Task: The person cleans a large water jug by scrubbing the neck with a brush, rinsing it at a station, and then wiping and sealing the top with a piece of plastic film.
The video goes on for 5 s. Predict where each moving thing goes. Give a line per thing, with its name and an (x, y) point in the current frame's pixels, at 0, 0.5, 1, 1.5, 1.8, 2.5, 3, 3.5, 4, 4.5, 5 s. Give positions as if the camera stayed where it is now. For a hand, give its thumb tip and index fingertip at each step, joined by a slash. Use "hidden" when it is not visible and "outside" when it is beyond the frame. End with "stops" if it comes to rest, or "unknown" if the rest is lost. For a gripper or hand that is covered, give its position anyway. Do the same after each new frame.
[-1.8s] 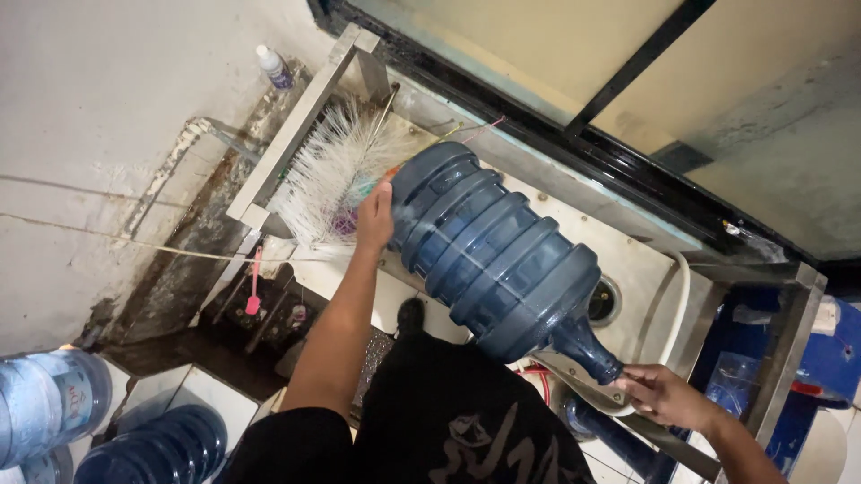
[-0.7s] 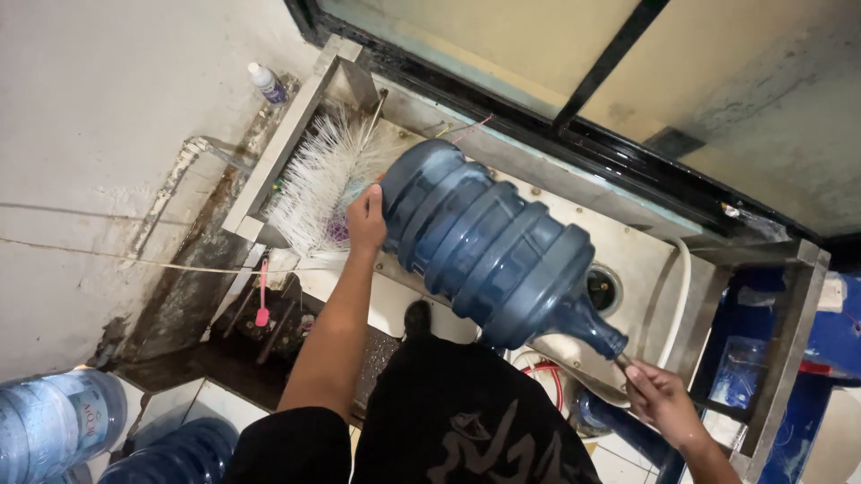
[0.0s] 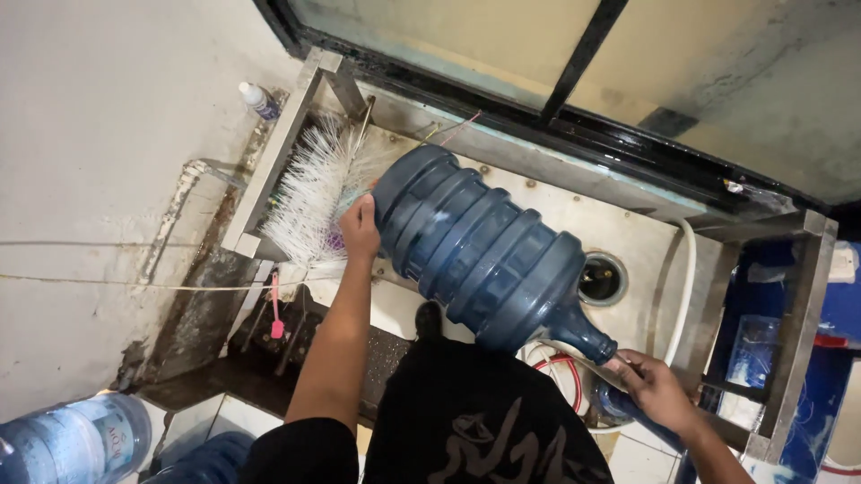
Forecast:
right hand: (617, 367)/(610, 357) (600, 378)/(594, 382) (615, 364)/(599, 361) (601, 375)/(598, 367) (601, 375)/(592, 382) (605, 374)/(594, 360) (602, 362)/(604, 352) (619, 361)/(603, 370) (618, 361)/(603, 362) (616, 364)/(609, 358) (619, 364)/(602, 373)

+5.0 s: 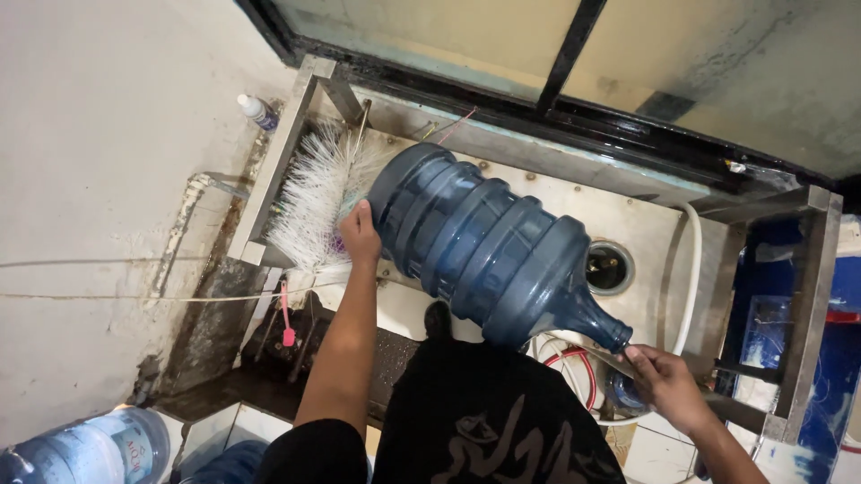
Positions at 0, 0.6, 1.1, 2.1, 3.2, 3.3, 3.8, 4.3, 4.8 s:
large blue water jug: (482, 245) (478, 249) (476, 250) (477, 248) (450, 224) stops
white brush with long metal handle: (519, 280) (517, 287) (513, 290) (516, 276) (641, 389) (655, 406) (611, 420) (596, 388) (583, 411)
left hand: (363, 202)/(371, 215) (359, 203)/(366, 217) (358, 200)/(367, 214) (356, 202)/(364, 220) (577, 309)/(595, 302) (571, 304)/(584, 291) (566, 317)/(568, 309) stops
right hand: (633, 352)/(616, 363) (622, 364)/(614, 365) (620, 373)/(614, 361) (636, 369)/(631, 359) outside outside (604, 451)/(608, 423) (587, 343)/(582, 368) (587, 366)/(579, 393)

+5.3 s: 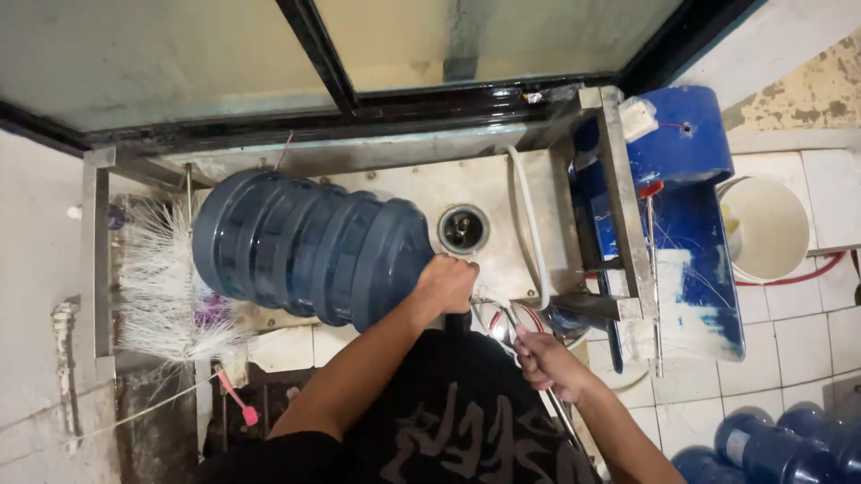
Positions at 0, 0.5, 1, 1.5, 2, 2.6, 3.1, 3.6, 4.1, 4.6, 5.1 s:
large blue water jug: (315, 250) (315, 250) (324, 250) (288, 252) (288, 252) (288, 252) (352, 224) (369, 218) (469, 248) outside outside
white brush with long metal handle: (538, 370) (570, 354) (588, 374) (510, 239) (144, 220) (262, 264) (233, 283) stops
left hand: (457, 293)/(462, 280) (460, 275)/(465, 264) (473, 258)/(481, 242) (537, 333)/(533, 298) (172, 284)/(159, 257) (271, 279)/(267, 283) (283, 235)/(278, 229) (305, 230)/(264, 213) (308, 240)/(314, 235) (561, 398)/(567, 337) outside
right hand: (522, 326)/(530, 354) (563, 346)/(561, 352) (585, 366)/(578, 389) (511, 258)/(494, 216) (470, 246)/(463, 213) (539, 271)/(542, 250) (537, 277)/(540, 264) (510, 241)/(511, 231) (684, 352)/(692, 278) outside outside

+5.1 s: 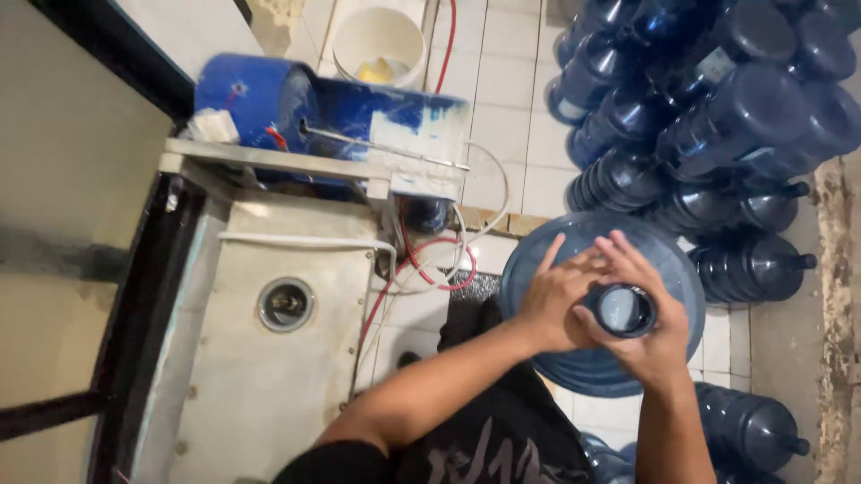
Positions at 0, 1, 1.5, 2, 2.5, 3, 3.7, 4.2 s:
large blue water jug: (603, 302) (598, 231) (572, 235) (489, 182) (412, 146) (391, 158) (395, 96) (407, 89)
left hand: (611, 327)/(619, 270) (501, 202)/(495, 203) (484, 206)/(481, 219) (408, 185)/(399, 190) (395, 142)/(389, 139) (239, 141)/(199, 132) (372, 151)/(353, 142) (372, 158)/(358, 151)
right hand: (573, 310)/(601, 272) (698, 264)/(708, 276) (654, 268)/(685, 283) (563, 204)/(596, 198) (489, 184)/(522, 186) (461, 171)/(492, 171) (490, 156)/(505, 134) (492, 183)/(478, 168)

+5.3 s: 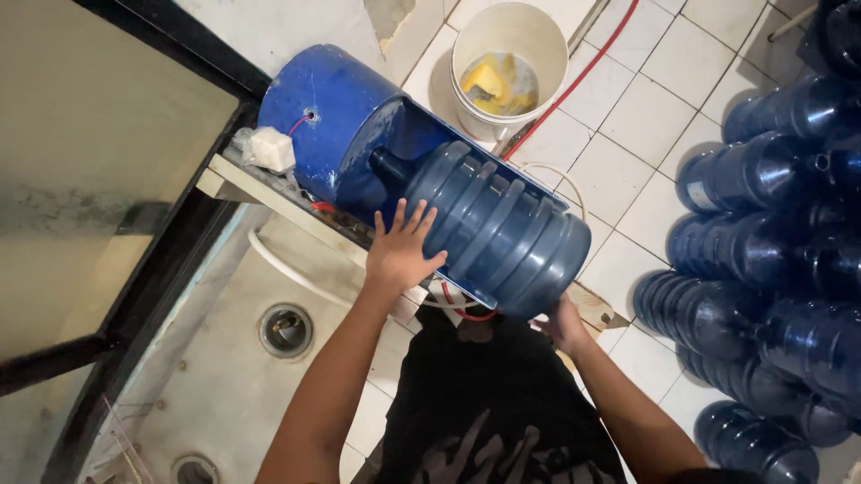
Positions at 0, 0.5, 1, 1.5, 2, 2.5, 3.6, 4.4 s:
large blue water jug: (487, 226) (464, 233) (466, 233) (474, 237) (479, 238) (476, 241) (470, 243) (475, 249)
left hand: (443, 255)/(430, 207) (442, 223)/(426, 177) (442, 217)/(427, 173) (443, 212)/(430, 171) (447, 208)/(431, 173) (443, 213)/(427, 169) (436, 223)/(425, 184) (438, 227)/(434, 190)
right hand: (559, 281)/(540, 281) (552, 224)/(570, 215) (550, 222)/(555, 238) (517, 315)/(559, 287) (551, 248)/(568, 254) (552, 256)/(547, 262) (563, 250)/(569, 243) (582, 268)/(557, 264)

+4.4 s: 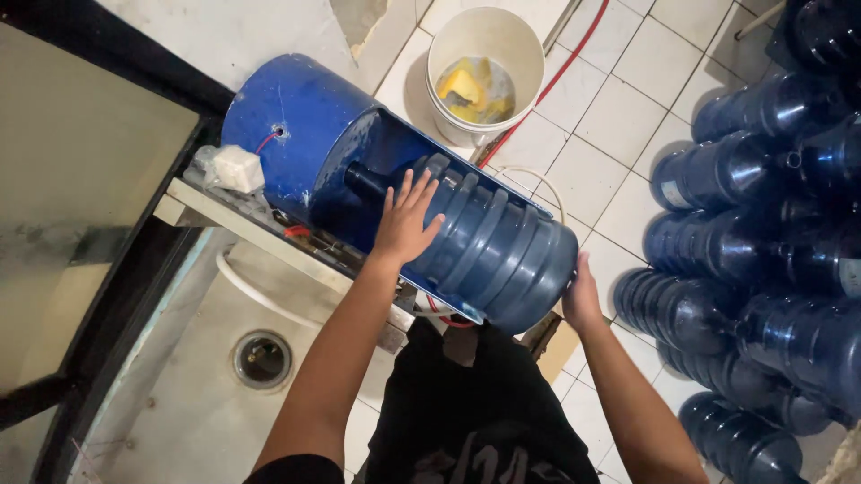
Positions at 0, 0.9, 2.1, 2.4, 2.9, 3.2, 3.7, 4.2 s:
right hand: (586, 253)/(560, 249) (575, 229)/(554, 232) (563, 233)/(551, 235) (556, 254)/(566, 237) (501, 331)/(567, 307) (506, 345)/(532, 317) (581, 247)/(585, 242) (542, 317)/(521, 321)

